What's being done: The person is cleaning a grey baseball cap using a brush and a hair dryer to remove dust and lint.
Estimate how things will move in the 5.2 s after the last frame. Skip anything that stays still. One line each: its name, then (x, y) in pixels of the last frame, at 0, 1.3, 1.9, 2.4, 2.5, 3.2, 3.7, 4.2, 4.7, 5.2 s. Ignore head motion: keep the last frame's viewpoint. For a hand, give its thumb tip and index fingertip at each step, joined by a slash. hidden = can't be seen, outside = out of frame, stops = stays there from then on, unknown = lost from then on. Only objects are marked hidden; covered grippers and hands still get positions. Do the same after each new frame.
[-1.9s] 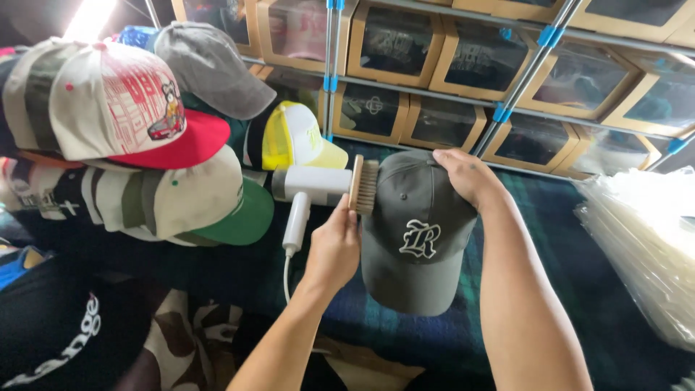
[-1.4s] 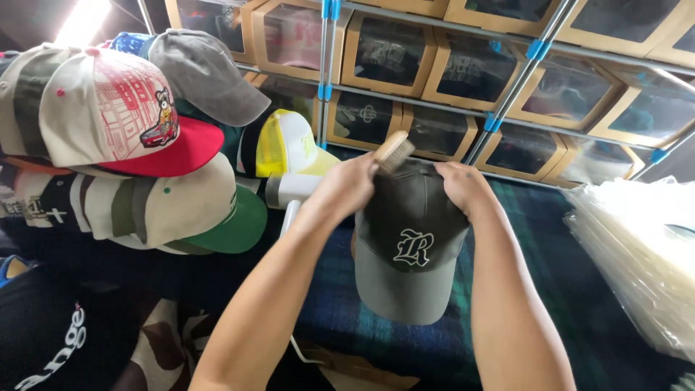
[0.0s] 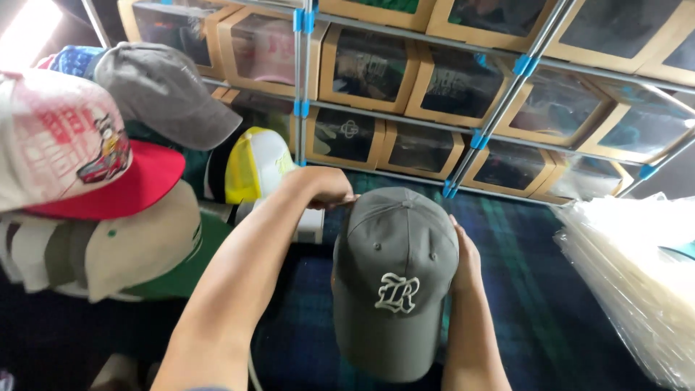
wooden cleaning brush: hidden (426, 173) (407, 207) (351, 206) (327, 229) (351, 227) (372, 273) (338, 262) (317, 250) (316, 257)
left hand: (344, 200)/(332, 213) (392, 166)/(392, 163) (362, 222)/(371, 209) (328, 251)/(331, 221) (307, 271)/(311, 237) (333, 273)/(335, 243) (350, 328)/(338, 288) (332, 319)/(325, 284) (312, 283)/(311, 272) (306, 276)/(311, 265)
right hand: (439, 219)/(434, 215) (443, 228)/(436, 223) (443, 229)/(434, 223) (443, 232)/(432, 226) (443, 232)/(433, 226) (455, 233)/(445, 228) (403, 201)/(406, 195) (407, 204)/(406, 194) (412, 201)/(406, 195) (426, 202)/(417, 198)

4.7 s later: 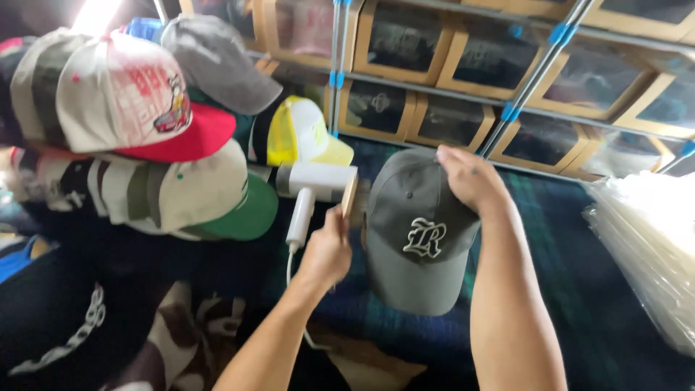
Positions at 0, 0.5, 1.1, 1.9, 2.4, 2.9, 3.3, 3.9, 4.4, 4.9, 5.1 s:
wooden cleaning brush: (353, 198) (352, 202) (424, 133) (419, 119) (411, 130) (367, 161) (368, 196) (416, 179) (439, 154) (446, 151) (447, 150)
left hand: (348, 225)/(347, 218) (343, 217)/(347, 210) (395, 143)/(396, 146) (393, 129)/(390, 135) (391, 133)/(384, 144) (343, 199)/(347, 176) (359, 234)/(352, 203) (424, 250)/(402, 223) (370, 186)/(373, 161) (429, 199)/(434, 184) (431, 197)/(434, 183)
right hand: (443, 153)/(437, 151) (455, 157)/(446, 155) (463, 163)/(451, 160) (461, 169)/(449, 169) (469, 173)/(459, 170) (457, 166)/(445, 158) (459, 166)/(447, 157) (414, 239)/(428, 195) (463, 177)/(465, 170) (463, 164)/(463, 174) (474, 163)/(467, 171)

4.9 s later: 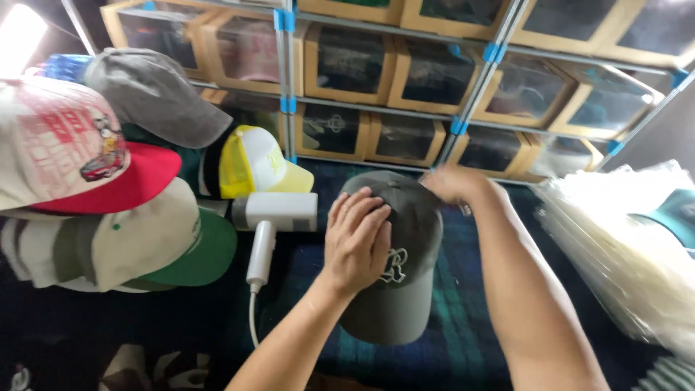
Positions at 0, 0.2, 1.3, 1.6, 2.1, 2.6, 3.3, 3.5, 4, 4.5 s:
wooden cleaning brush: (400, 168) (402, 167) (444, 183) (451, 243) (439, 220) (404, 236) (358, 346) (463, 295) (465, 289) (399, 330)
left hand: (385, 223)/(388, 206) (387, 221)/(388, 206) (372, 170)/(372, 166) (362, 176)/(363, 173) (360, 174)/(363, 170) (362, 168)/(364, 177) (359, 167)/(366, 165) (362, 169)/(366, 174) stops
right hand: (418, 180)/(420, 189) (429, 177)/(423, 185) (470, 207)/(462, 197) (460, 255)/(449, 251) (459, 268)/(458, 241) (435, 277)/(440, 257) (405, 357)/(413, 347) (473, 328)/(478, 324) (473, 323)/(485, 331) (436, 343)/(449, 349)

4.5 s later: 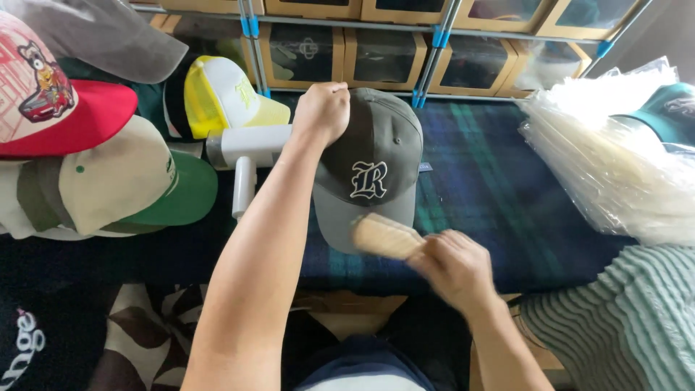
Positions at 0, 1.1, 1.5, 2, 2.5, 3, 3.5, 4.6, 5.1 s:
wooden cleaning brush: (387, 237) (426, 188) (443, 119) (436, 124) (426, 127) (430, 112) (402, 86) (372, 80) (416, 107)
left hand: (341, 84)/(345, 90) (338, 86)/(343, 86) (337, 91)/(339, 91) (333, 87)/(338, 89) (334, 91)/(340, 87) (338, 90)/(342, 90) (335, 90)/(341, 89) (330, 90)/(341, 75) (326, 94)/(336, 89)
right hand: (421, 243)/(434, 248) (445, 206)/(456, 194) (453, 146)/(454, 161) (437, 170)/(439, 145) (433, 150)/(433, 142) (438, 162)/(442, 139) (421, 109)/(416, 104) (414, 93)/(400, 84) (435, 127)/(427, 127)

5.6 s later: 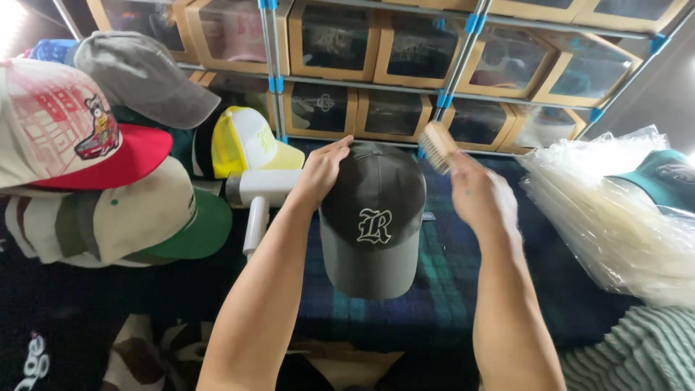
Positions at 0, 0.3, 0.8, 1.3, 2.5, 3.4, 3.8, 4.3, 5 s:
wooden cleaning brush: (439, 148) (382, 144) (382, 171) (334, 213) (312, 250) (370, 287) (364, 276) (326, 250) (451, 263)
left hand: (343, 153)/(353, 151) (386, 188)/(377, 161) (369, 211)/(364, 183) (328, 241)/(320, 227) (313, 285)/(307, 271) (342, 295)/(340, 282) (339, 301)/(334, 279) (341, 288)/(324, 281) (338, 289)/(331, 273)
right hand: (456, 172)/(454, 154) (408, 204)/(416, 175) (420, 151)/(413, 142) (388, 157)/(386, 153) (386, 156)/(380, 147) (387, 157)/(381, 149) (388, 157)/(382, 149) (351, 322)/(361, 278) (465, 301)/(466, 300)

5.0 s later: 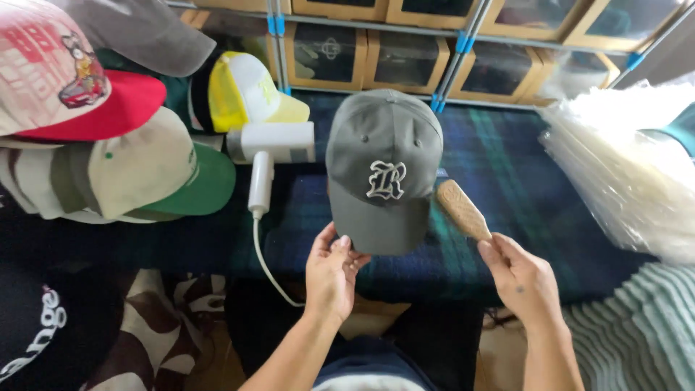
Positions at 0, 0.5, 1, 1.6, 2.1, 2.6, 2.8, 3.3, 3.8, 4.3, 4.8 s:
wooden cleaning brush: (463, 210) (405, 235) (440, 198) (454, 114) (404, 115) (424, 153) (459, 165) (441, 102) (448, 131) (447, 126) (445, 95)
left hand: (345, 236)/(337, 221) (346, 233)/(339, 219) (343, 232)/(338, 217) (359, 96)/(362, 82) (378, 81)/(380, 81) (356, 89)/(366, 101) (355, 90)/(368, 101) (353, 86)/(356, 94) (349, 83)/(357, 91) (346, 80)/(355, 89) (343, 81)/(353, 91)
right hand: (475, 247)/(476, 246) (449, 263)/(450, 254) (470, 220)/(469, 209) (469, 161)/(470, 134) (433, 164)/(428, 143) (440, 207)/(447, 178) (456, 211)/(463, 186) (456, 123)/(452, 116) (464, 169)/(455, 155) (457, 123)/(433, 120) (459, 123)/(449, 121)

